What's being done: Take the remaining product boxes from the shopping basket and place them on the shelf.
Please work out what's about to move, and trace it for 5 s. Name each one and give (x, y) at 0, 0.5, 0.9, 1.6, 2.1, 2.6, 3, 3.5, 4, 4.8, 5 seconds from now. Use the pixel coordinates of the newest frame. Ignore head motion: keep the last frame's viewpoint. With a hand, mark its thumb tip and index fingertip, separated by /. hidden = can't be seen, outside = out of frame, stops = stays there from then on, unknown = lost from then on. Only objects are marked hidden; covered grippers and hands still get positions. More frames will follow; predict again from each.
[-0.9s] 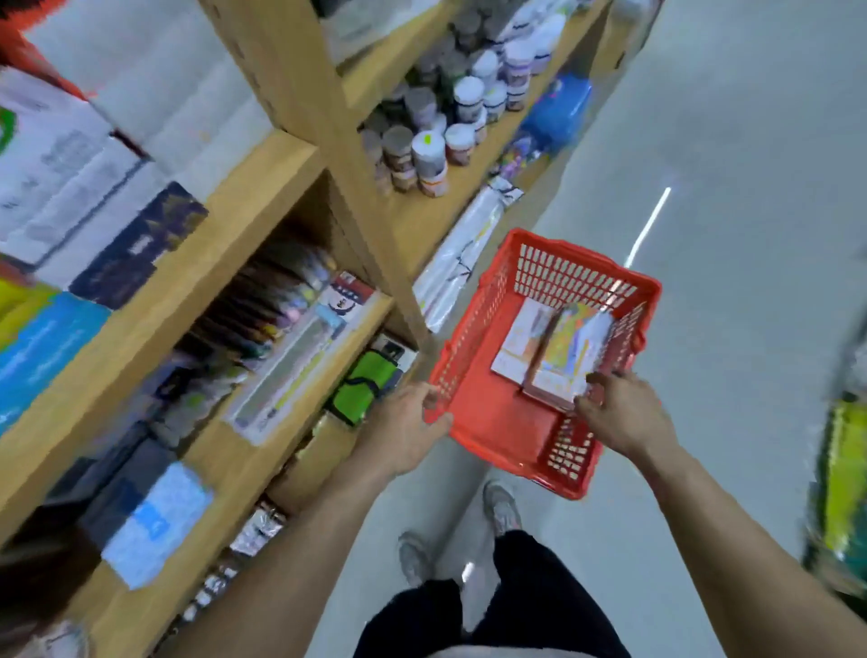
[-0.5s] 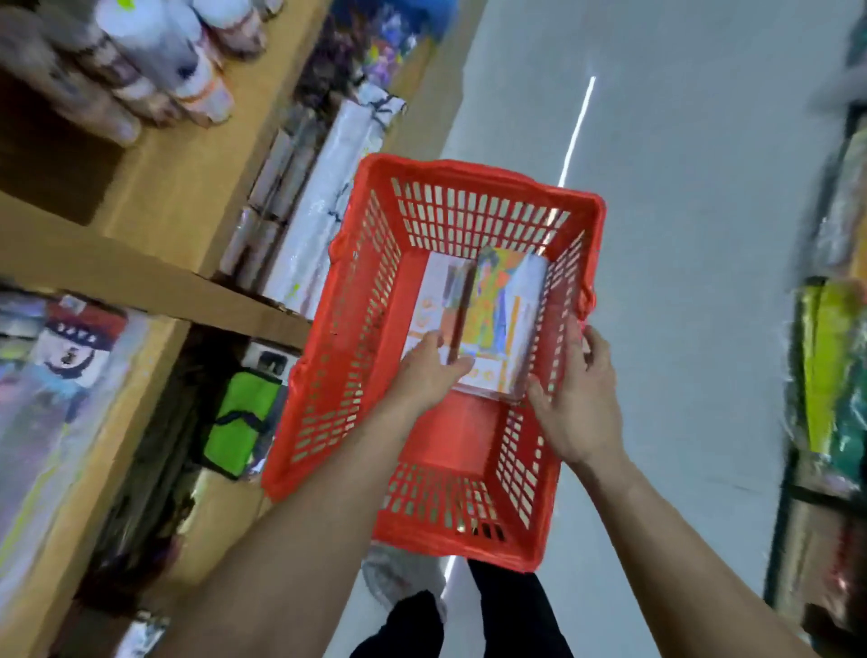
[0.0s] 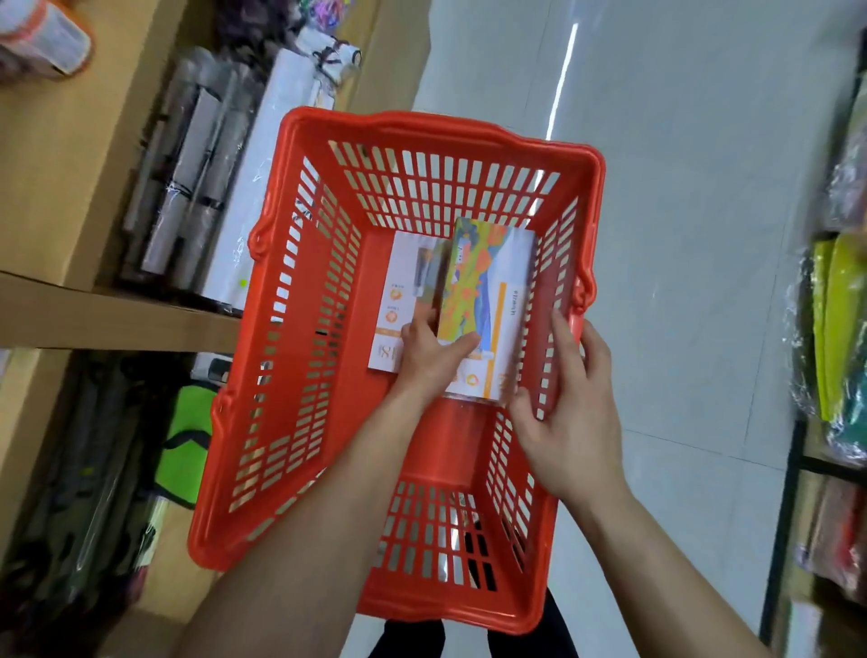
stack of narrow paint boxes with colorful landscape art: (481, 309) (462, 315) (166, 351) (155, 399) (163, 410) hidden hidden hidden hidden hidden hidden
flat square paint box with orange and teal art: (406, 298) (406, 298) (406, 298) (412, 307) (383, 294) (56, 604) hidden hidden hidden hidden hidden
left hand: (477, 341)/(443, 314) (454, 355)/(438, 308) (181, 417)/(134, 330) (174, 463)/(145, 405) (190, 476)/(136, 391) unknown
right hand: (522, 384)/(559, 307) (520, 388)/(563, 309) (442, 335)/(473, 308) (421, 330)/(467, 322) (399, 313)/(424, 290) unknown

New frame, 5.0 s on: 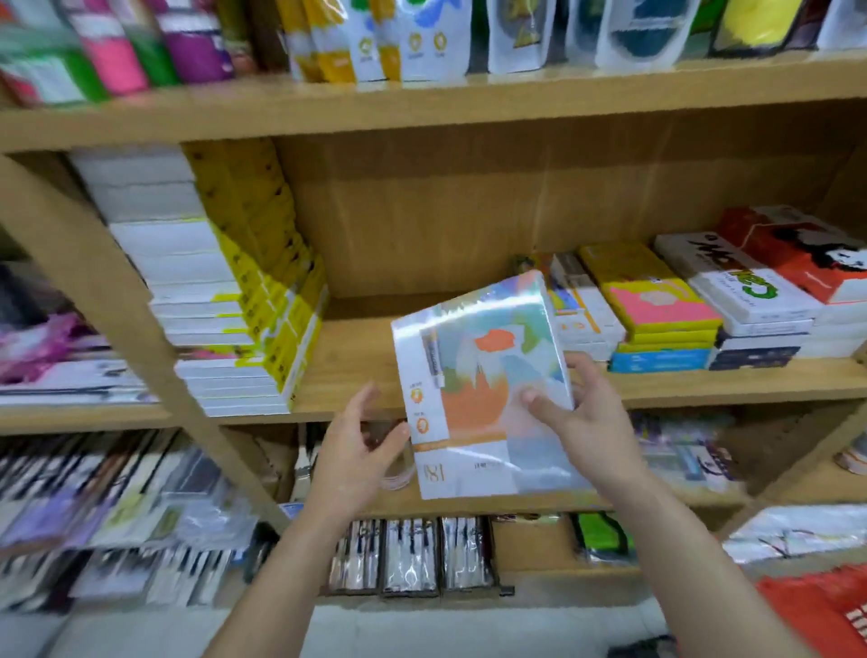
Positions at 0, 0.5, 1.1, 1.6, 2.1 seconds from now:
flat square paint box with orange and teal art: (488, 393) (416, 369) (414, 357) (406, 352) (392, 328)
left hand: (404, 426)/(376, 381) (419, 416)/(398, 380) (403, 395)/(389, 374) (416, 405)/(414, 386) (414, 371)/(416, 350)
right hand: (526, 396)/(537, 370) (460, 341)/(462, 326) (433, 353)/(432, 326) (434, 363)/(441, 337) (439, 347)/(437, 332)

